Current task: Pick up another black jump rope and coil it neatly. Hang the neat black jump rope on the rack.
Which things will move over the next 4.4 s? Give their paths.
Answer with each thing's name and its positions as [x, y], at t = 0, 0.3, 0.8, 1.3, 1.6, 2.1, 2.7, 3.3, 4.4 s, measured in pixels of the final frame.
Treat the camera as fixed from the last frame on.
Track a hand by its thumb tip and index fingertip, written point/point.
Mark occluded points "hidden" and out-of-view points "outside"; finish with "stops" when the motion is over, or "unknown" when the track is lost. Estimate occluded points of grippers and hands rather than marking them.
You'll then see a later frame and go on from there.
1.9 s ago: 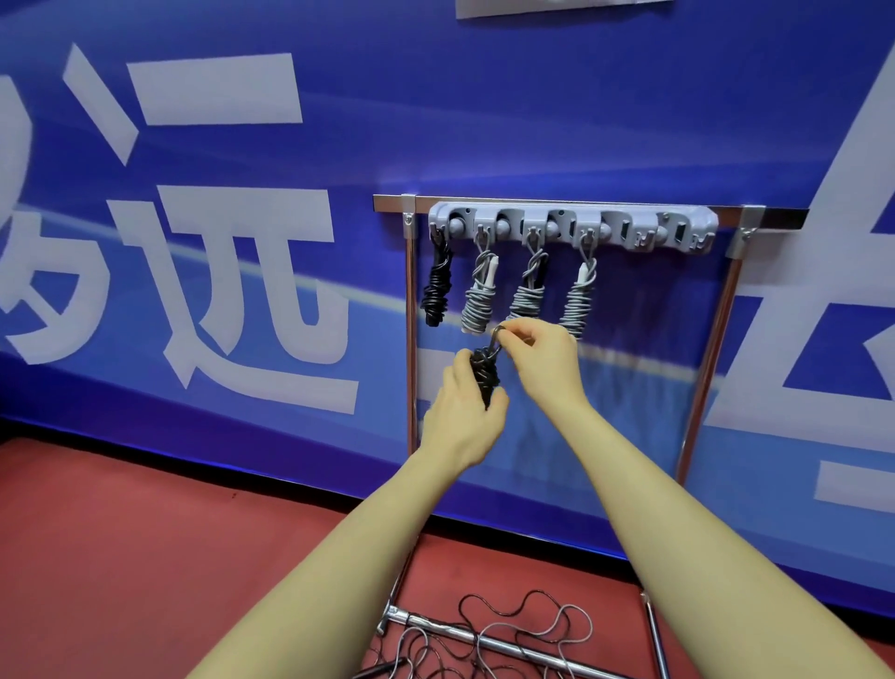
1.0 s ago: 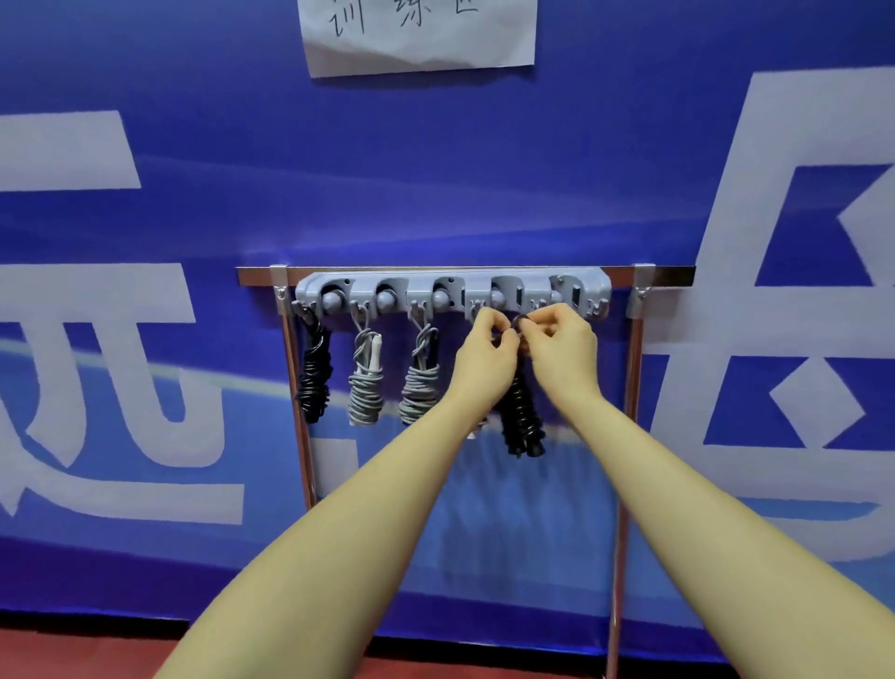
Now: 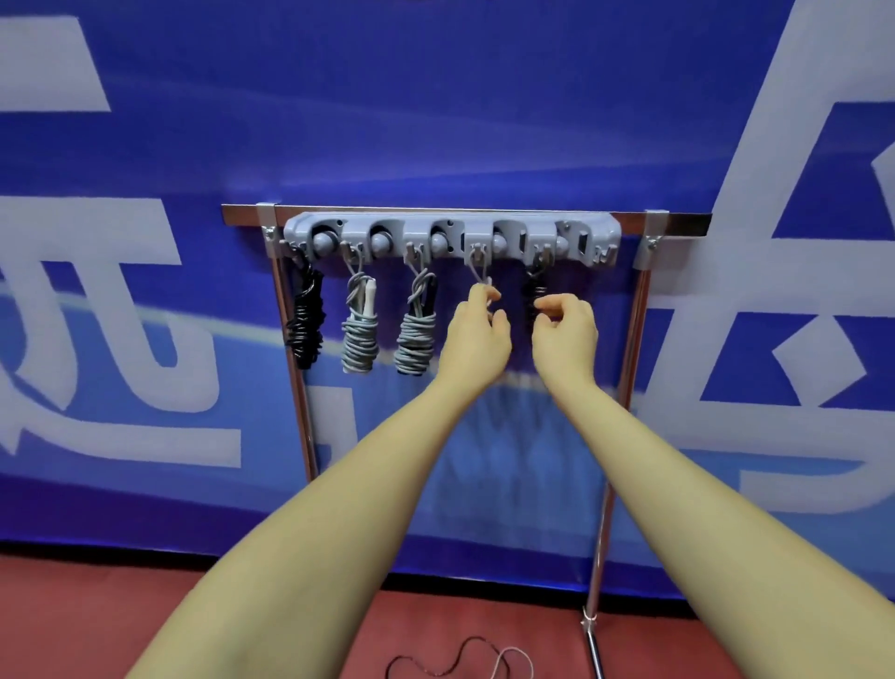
black jump rope: [450, 664] [450, 664] [450, 664] outside outside [339, 645] [300, 504] [286, 459] [304, 481]
left hand: [498, 310]/[502, 298] [415, 431]/[422, 437] [334, 602]/[339, 608] outside outside/[334, 670] [318, 561]/[301, 574] [274, 373]/[261, 396] [281, 462]/[290, 441] [291, 452]/[280, 468]
right hand: [549, 319]/[536, 304] [476, 428]/[457, 420] [384, 593]/[374, 596] outside [354, 671]/[352, 671] [336, 562]/[336, 562] [246, 508]/[280, 485] [277, 335]/[257, 367] [295, 311]/[269, 351]

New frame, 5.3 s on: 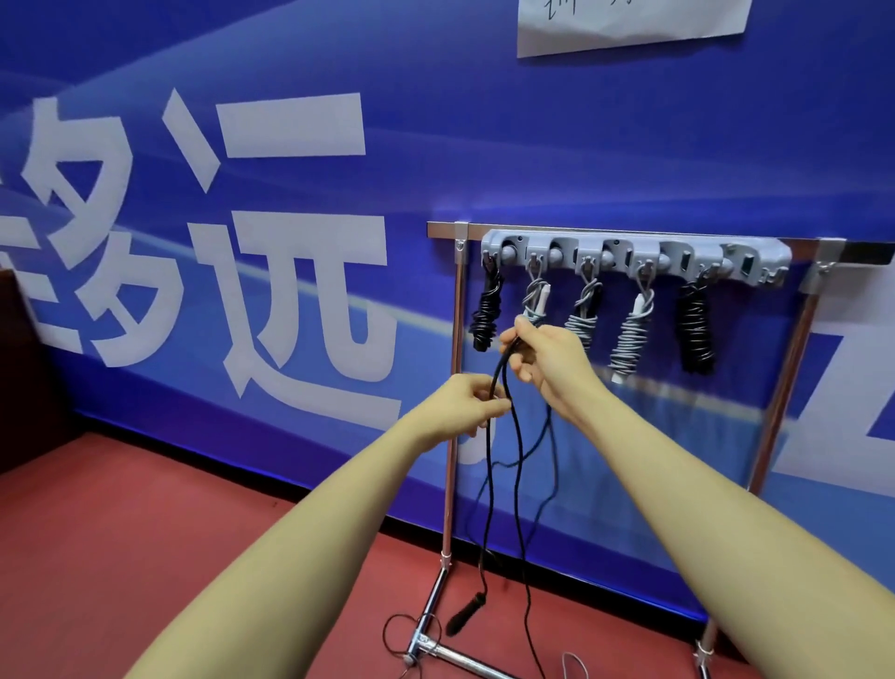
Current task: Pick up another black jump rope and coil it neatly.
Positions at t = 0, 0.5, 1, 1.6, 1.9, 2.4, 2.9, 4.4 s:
black jump rope: [508, 448] [518, 469] [515, 480] [500, 470] [494, 457] [514, 452] [507, 451] [471, 457]
left hand: [503, 402]/[502, 408] [503, 365]/[500, 379] [485, 358]/[496, 360] [490, 344]/[482, 366] [502, 294]/[505, 328] [503, 389]/[503, 394] [514, 403]/[510, 417] [504, 317]/[505, 341]
right hand: [517, 319]/[503, 342] [544, 341]/[526, 359] [523, 358]/[518, 386] [479, 419]/[478, 419] [499, 370]/[497, 396] [533, 301]/[516, 329] [572, 277]/[542, 302] [483, 406]/[478, 415]

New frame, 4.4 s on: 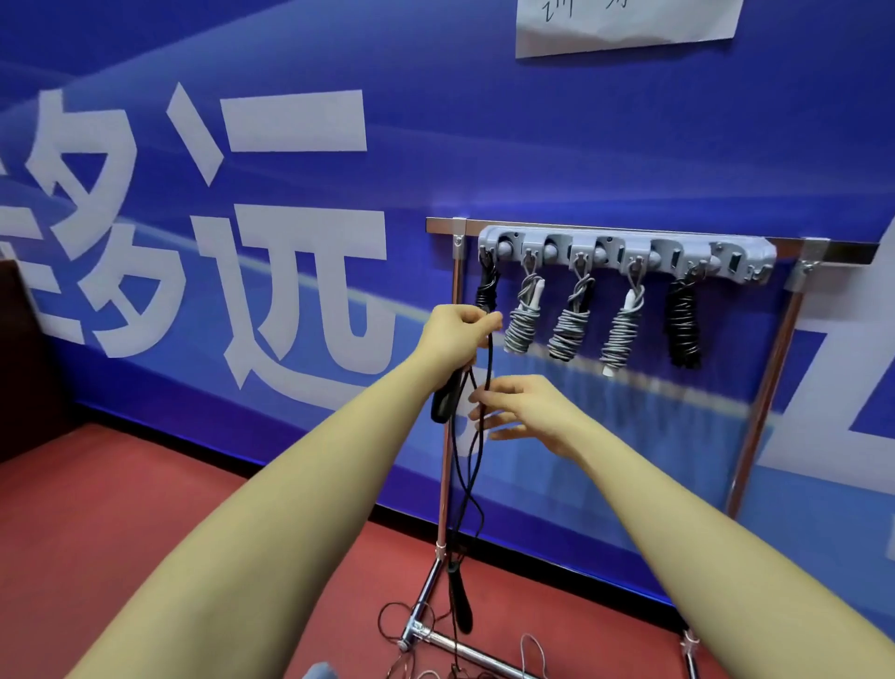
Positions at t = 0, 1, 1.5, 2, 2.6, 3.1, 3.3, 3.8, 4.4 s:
black jump rope: [464, 441] [486, 430] [473, 410] [485, 396] [491, 390] [486, 391] [482, 389] [486, 379] [494, 359]
left hand: [498, 308]/[498, 331] [520, 324]/[519, 337] [489, 397]/[471, 351] [468, 367]/[487, 329] [506, 372]/[503, 373] [498, 368]/[498, 372] [492, 368]/[479, 366] [528, 325]/[491, 333] [484, 303]/[479, 313]
right hand: [477, 393]/[472, 402] [496, 395]/[491, 395] [508, 343]/[502, 346] [509, 333]/[496, 351] [503, 337]/[510, 356] [515, 319]/[509, 362] [513, 324]/[510, 374] [510, 329]/[507, 389] [522, 320]/[501, 362]

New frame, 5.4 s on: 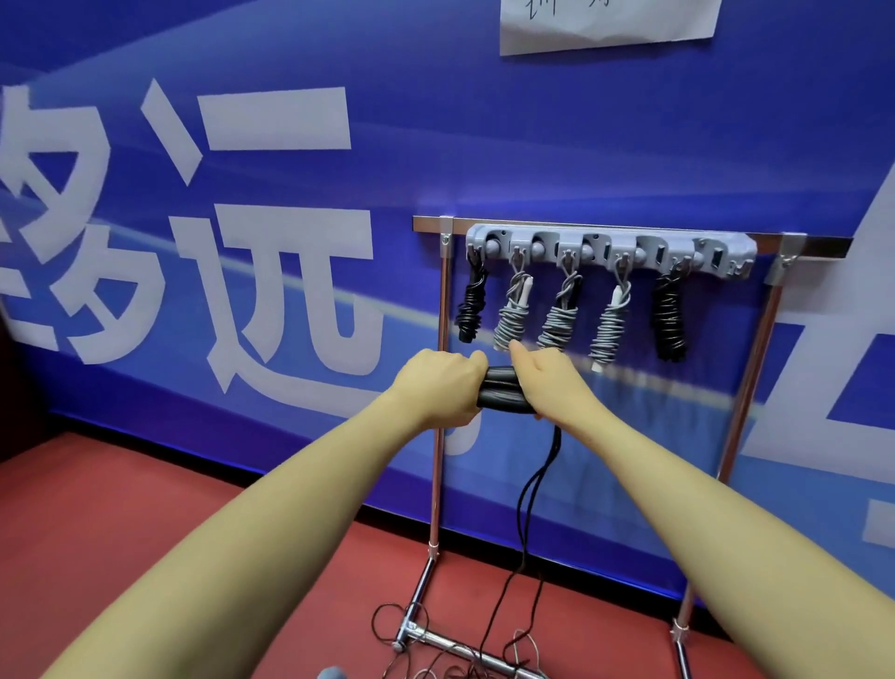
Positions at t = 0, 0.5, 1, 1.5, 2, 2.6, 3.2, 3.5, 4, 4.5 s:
black jump rope: [496, 389] [462, 387] [475, 356] [452, 359] [467, 374] [494, 333] [455, 335] [453, 342] [462, 358] [484, 367]
left hand: [472, 380]/[466, 367] [423, 379]/[427, 374] [446, 351]/[444, 346] [410, 365]/[418, 358] [426, 360]/[437, 353] [464, 333]/[464, 323] [415, 348]/[415, 342] [410, 349]/[416, 339] [414, 347]/[427, 339] [448, 360]/[450, 358]
right hand: [511, 340]/[528, 383] [514, 380]/[488, 367] [512, 364]/[496, 371] [500, 396]/[504, 401] [488, 336]/[501, 330] [506, 348]/[511, 377] [497, 366]/[506, 351] [480, 378]/[529, 354] [497, 378]/[490, 388] [509, 368]/[501, 382]

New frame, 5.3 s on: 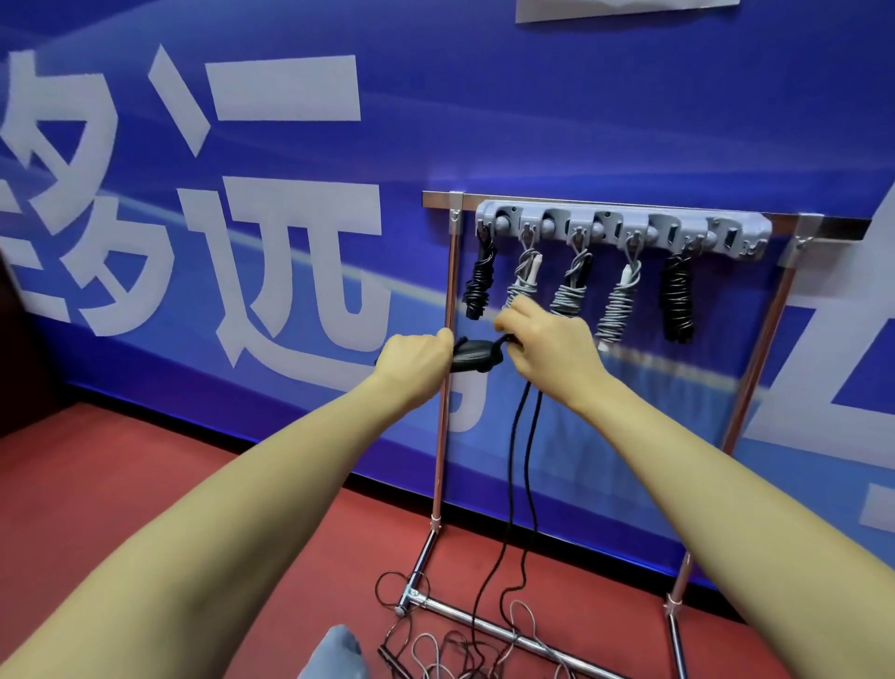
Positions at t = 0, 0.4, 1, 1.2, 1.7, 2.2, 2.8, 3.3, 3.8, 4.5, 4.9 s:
black jump rope: [468, 356] [486, 373] [491, 327] [474, 344] [480, 381] [498, 329] [449, 310] [475, 391] [489, 373] [462, 340] [475, 397]
left hand: [428, 352]/[435, 344] [450, 358]/[451, 359] [448, 339]/[458, 325] [433, 358]/[438, 340] [430, 371]/[459, 361] [460, 323]/[463, 323] [408, 324]/[415, 309] [419, 380]/[437, 371] [461, 350]/[465, 355] [431, 361]/[430, 345] [440, 372]/[447, 370]
right hand: [517, 333]/[505, 333] [487, 340]/[506, 350] [491, 383]/[504, 396] [510, 392]/[512, 398] [496, 321]/[514, 327] [508, 339]/[500, 344] [495, 357]/[497, 365] [475, 336]/[491, 328] [490, 340]/[500, 352] [489, 377]/[493, 380] [511, 340]/[503, 330]

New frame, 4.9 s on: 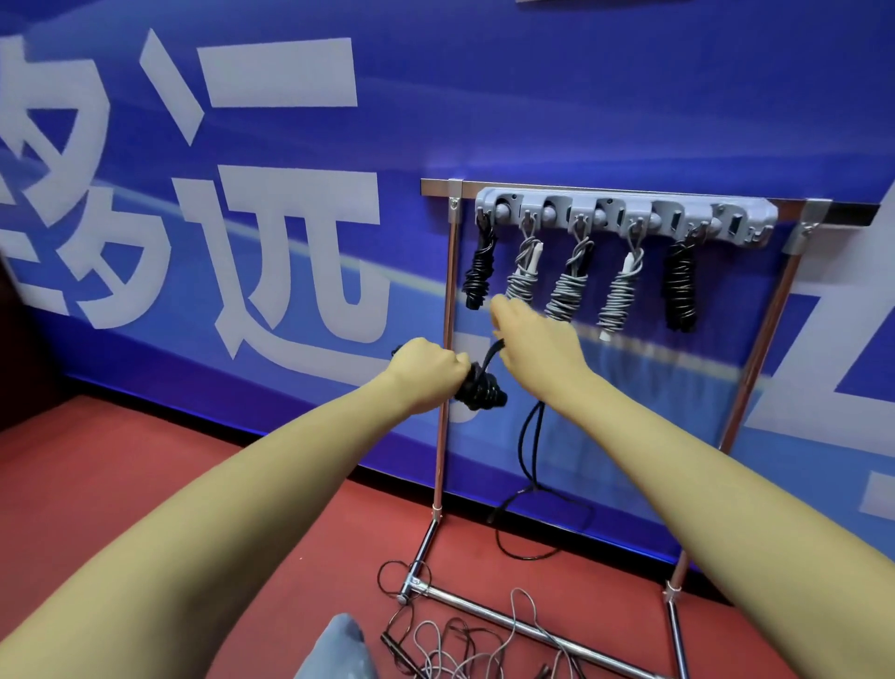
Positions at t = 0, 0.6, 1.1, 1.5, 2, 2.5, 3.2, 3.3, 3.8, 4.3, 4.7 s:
black jump rope: [475, 388] [507, 330] [463, 309] [475, 342] [473, 361] [481, 382] [468, 317] [466, 329] [466, 384] [454, 414] [489, 363]
left hand: [440, 362]/[447, 360] [495, 333]/[486, 309] [451, 334]/[441, 324] [438, 349]/[443, 345] [428, 346]/[435, 349] [459, 345]/[446, 353] [445, 341]/[429, 321] [431, 349]/[424, 325] [421, 359]/[425, 363] [398, 385]/[409, 391] [474, 366]/[472, 316]
right hand: [512, 329]/[503, 320] [512, 345]/[518, 346] [519, 379]/[520, 356] [508, 390]/[509, 362] [492, 342]/[490, 337] [489, 316]/[520, 344] [485, 371]/[503, 376] [487, 382]/[499, 387] [480, 343]/[485, 349] [461, 344]/[494, 354] [494, 329]/[513, 351]

